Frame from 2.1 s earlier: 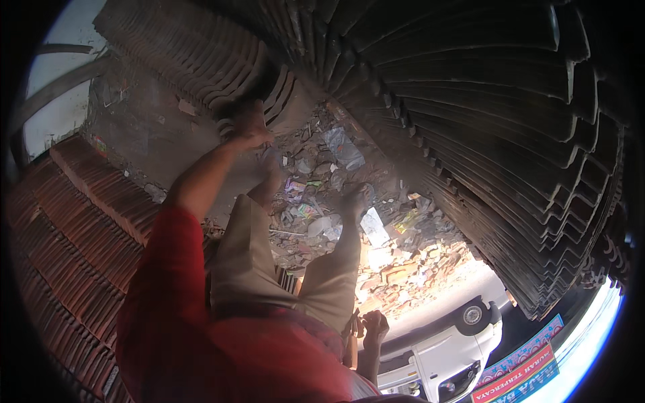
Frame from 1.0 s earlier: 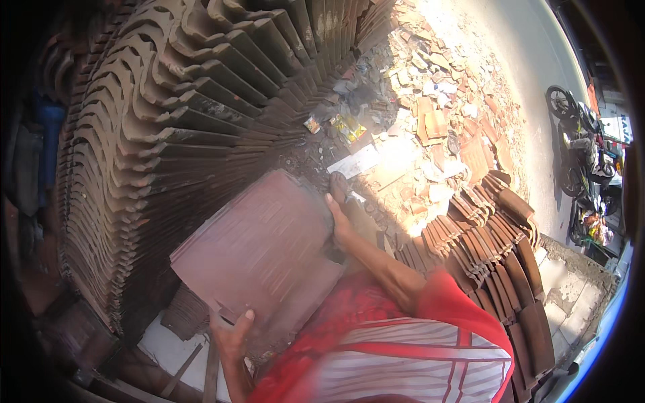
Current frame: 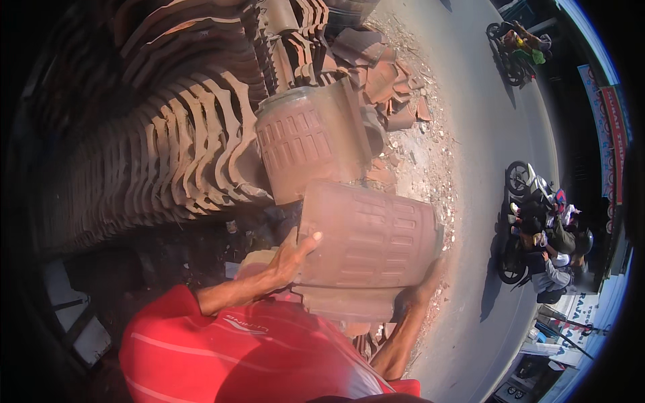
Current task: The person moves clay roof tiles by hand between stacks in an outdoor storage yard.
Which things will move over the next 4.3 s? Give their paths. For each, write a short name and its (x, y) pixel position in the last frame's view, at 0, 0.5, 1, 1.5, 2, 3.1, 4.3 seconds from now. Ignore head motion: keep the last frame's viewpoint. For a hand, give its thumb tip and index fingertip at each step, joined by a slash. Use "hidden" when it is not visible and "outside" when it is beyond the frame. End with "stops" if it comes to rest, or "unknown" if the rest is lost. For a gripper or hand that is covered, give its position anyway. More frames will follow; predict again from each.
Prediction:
bunch of reddish-brown roof tiles: (368, 242) (351, 153) (312, 133) (317, 122) (315, 126) (315, 126) hidden
left hand: (316, 237)/(316, 233) (316, 213)/(323, 204) (310, 188)/(316, 187) (301, 180)/(298, 194) (304, 211)/(294, 212) (281, 334)/(282, 335) (157, 356)/(159, 354)
right hand: (445, 258)/(430, 242) (371, 89)/(376, 99) (293, 72)/(309, 72) (374, 80)/(364, 81) (382, 98)/(357, 106) (272, 232)/(281, 218) (198, 269)/(208, 268)

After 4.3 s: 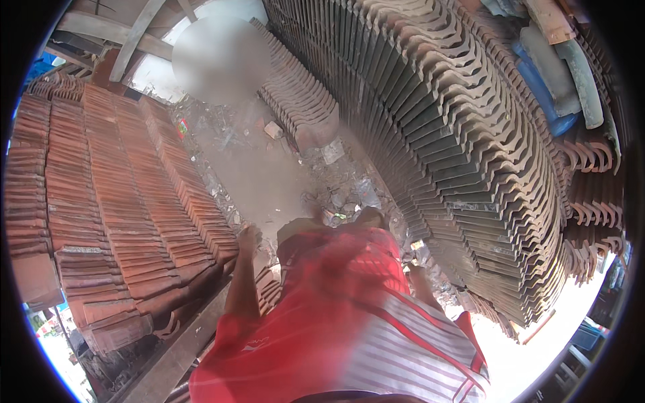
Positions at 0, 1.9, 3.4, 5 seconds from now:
bunch of dark glazed roof tiles: (316, 125) (336, 142) (322, 156) (410, 0)
left hand: (254, 225)/(257, 225) (291, 135)/(295, 138) (274, 151)/(287, 152) outside
right hand: (409, 257)/(409, 263) (339, 99)/(347, 106) (330, 113)/(337, 119) outside

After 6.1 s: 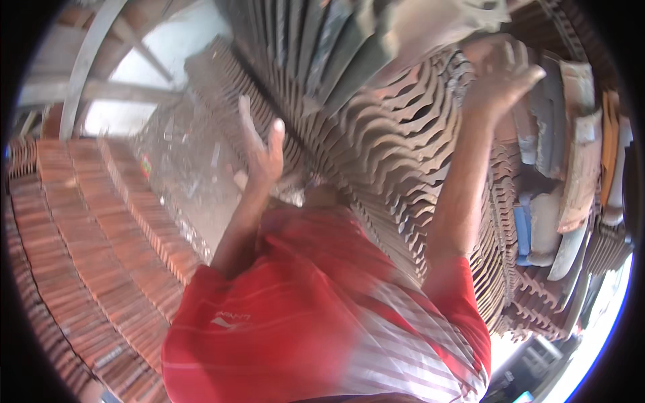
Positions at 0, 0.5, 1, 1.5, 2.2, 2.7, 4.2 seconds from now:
bunch of dark glazed roof tiles: (270, 174) (270, 174) (277, 179) (283, 182) (244, 223) (269, 282) (453, 65)
left hand: (274, 127)/(238, 108) (243, 222)/(247, 229) (250, 189)/(256, 193) (256, 186)/(265, 188) (208, 225)/(223, 221) (210, 231)/(253, 229) (370, 150)/(323, 86)
right hand: (536, 73)/(507, 40) (295, 169)/(304, 167) (291, 144)/(299, 148) (300, 162)/(308, 163) (286, 231)/(301, 224) (365, 347)/(411, 307) (473, 90)/(472, 73)

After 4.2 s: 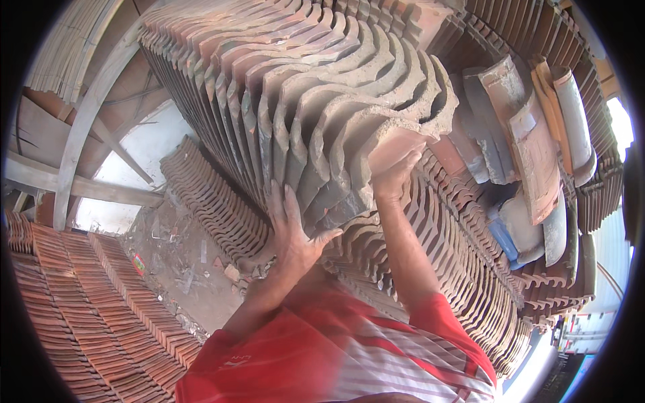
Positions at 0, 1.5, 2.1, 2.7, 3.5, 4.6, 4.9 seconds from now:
bunch of dark glazed roof tiles: (388, 139) hidden hidden hidden (359, 120) stops
bunch of dark glazed roof tiles: (250, 242) (251, 253) (258, 256) (259, 296) (351, 355) (425, 182) (420, 164)
left hand: (336, 230)/(283, 187) (234, 266)/(242, 266) (237, 265)/(246, 265) (229, 305)/(241, 303) (273, 316)/(313, 312) (366, 274)/(307, 235) (377, 257)/(317, 213)
right hand: (414, 152)/(414, 133) (263, 222)/(269, 220) (267, 231)/(275, 232) (293, 274)/(303, 270) (450, 390)/(464, 358) (458, 178)/(452, 158) (440, 172)/(432, 157)

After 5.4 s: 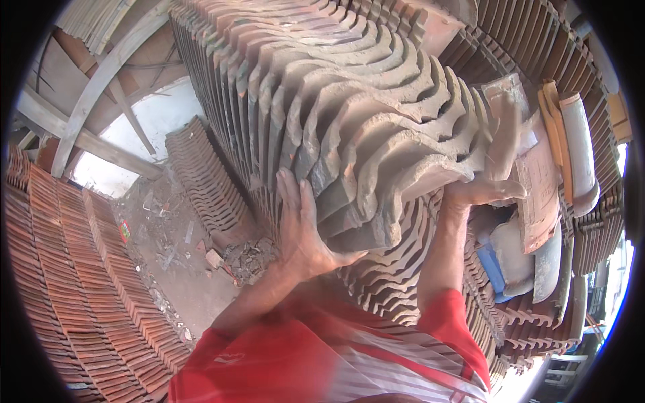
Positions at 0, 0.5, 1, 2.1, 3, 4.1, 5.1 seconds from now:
bunch of dark glazed roof tiles: (408, 171) (401, 161) (390, 145) stops
bunch of dark glazed roof tiles: (228, 222) (228, 222) (228, 222) (228, 222) (227, 232) (230, 272) (373, 388)
left hand: (355, 247)/(296, 178) (349, 247)/(299, 185) (310, 245)/(253, 197) (190, 272)/(192, 275) (207, 244)/(215, 249) (203, 277)/(214, 279) (299, 334)/(327, 341)
right hand: (526, 211)/(518, 115) (515, 203)/(512, 103) (495, 177)/(521, 110) (251, 259)/(260, 258) (240, 206)/(248, 203) (272, 273)/(281, 272) outside/(451, 397)

